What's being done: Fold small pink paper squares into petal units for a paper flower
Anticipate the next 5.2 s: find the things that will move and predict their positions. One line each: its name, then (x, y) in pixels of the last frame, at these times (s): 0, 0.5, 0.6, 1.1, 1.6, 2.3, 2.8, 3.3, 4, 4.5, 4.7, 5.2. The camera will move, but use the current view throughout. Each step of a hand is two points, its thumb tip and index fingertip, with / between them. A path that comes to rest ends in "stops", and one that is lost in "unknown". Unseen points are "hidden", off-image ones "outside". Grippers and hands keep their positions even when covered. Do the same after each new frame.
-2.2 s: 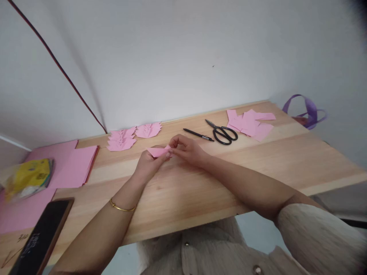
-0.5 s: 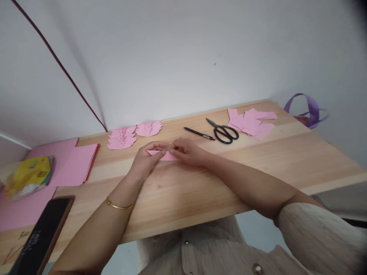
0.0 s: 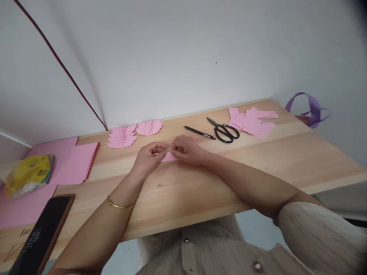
left hand: (167, 153)/(167, 148) (166, 156)/(168, 154) (165, 156)/(168, 155) (167, 161)/(170, 163) (168, 160)/(170, 162) (171, 159)/(171, 159) (170, 161)/(171, 158) (170, 160)/(171, 158) (168, 160)/(172, 158) (168, 158)/(174, 158) (170, 160)/(177, 161) (164, 163)/(174, 167)
right hand: (174, 152)/(176, 154) (174, 157)/(176, 157) (174, 157)/(176, 157) (174, 155)/(175, 154) (179, 152)/(178, 151) (178, 158)/(176, 157) (185, 156)/(182, 155) (176, 159)/(179, 156) (179, 157)/(174, 157) stops

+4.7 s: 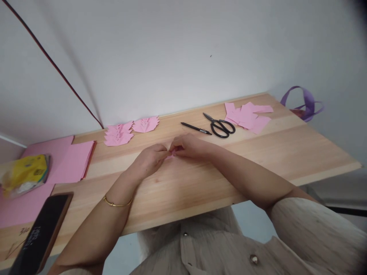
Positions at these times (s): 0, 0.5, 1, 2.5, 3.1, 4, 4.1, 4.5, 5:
left hand: (166, 156)/(173, 157) (161, 159)/(171, 163) (162, 158)/(173, 158) (159, 160)/(165, 165) (159, 160)/(165, 165) (157, 158)/(162, 163) (159, 155)/(166, 156) (165, 157)/(171, 155) (164, 157)/(169, 156)

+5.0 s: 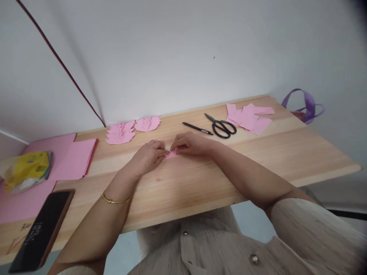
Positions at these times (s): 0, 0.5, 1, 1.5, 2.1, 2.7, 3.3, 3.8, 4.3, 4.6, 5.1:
right hand: (179, 152)/(172, 152) (179, 152)/(175, 152) (179, 152)/(174, 152) (180, 152)/(174, 153) (178, 153)/(175, 156) (179, 151)/(173, 156) (181, 152)/(179, 158) (180, 151)/(174, 154) (180, 152)/(173, 152) unknown

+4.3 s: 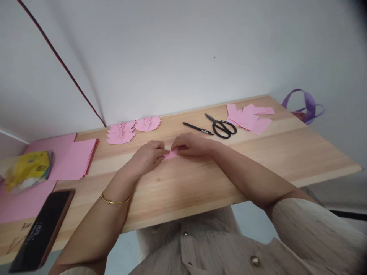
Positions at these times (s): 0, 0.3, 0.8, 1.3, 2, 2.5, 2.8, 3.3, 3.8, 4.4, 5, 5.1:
left hand: (163, 156)/(170, 155) (163, 154)/(168, 155) (163, 157)/(170, 161) (159, 160)/(163, 165) (168, 158)/(176, 159) (163, 159)/(169, 164) (162, 159)/(168, 163) (163, 159)/(169, 164) (163, 157)/(165, 154) (162, 159)/(158, 156) (168, 154)/(168, 157) (167, 152)/(166, 157)

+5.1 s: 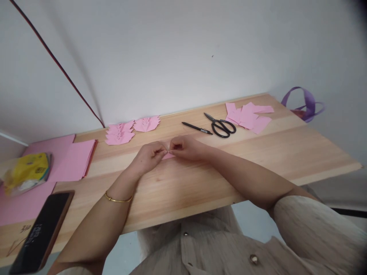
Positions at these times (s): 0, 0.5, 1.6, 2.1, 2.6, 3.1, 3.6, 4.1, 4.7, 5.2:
folded pink paper piece: (168, 156) (162, 140) (167, 147) (167, 142) (168, 141) (167, 146) (168, 134) (167, 144) stops
left hand: (167, 152)/(166, 157) (167, 147)/(166, 146) (159, 140)/(159, 148) (172, 153)/(168, 158) (169, 148)/(165, 152) (168, 148)/(165, 151) (161, 140)/(161, 147) (165, 145)/(162, 150) (167, 148)/(167, 150) (167, 148)/(165, 152)
right hand: (173, 152)/(175, 154) (172, 140)/(176, 143) (171, 149)/(176, 151) (171, 144)/(175, 147) (171, 146)/(174, 146) (171, 148)/(173, 150) (173, 136)/(173, 137) (172, 138)/(172, 143) (171, 143)/(173, 148) (172, 143)/(176, 148)

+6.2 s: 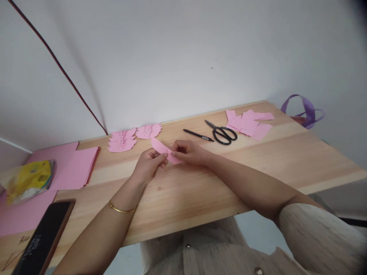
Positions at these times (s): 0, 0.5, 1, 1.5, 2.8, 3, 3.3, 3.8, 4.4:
folded pink paper piece: (166, 151) (167, 152) (166, 152) (168, 154) (170, 158) stops
left hand: (168, 155)/(167, 155) (168, 155)/(167, 157) (169, 156)/(167, 158) (169, 156)/(167, 160) (171, 155)/(169, 164) (170, 154)/(170, 163) (172, 157)/(173, 158) stops

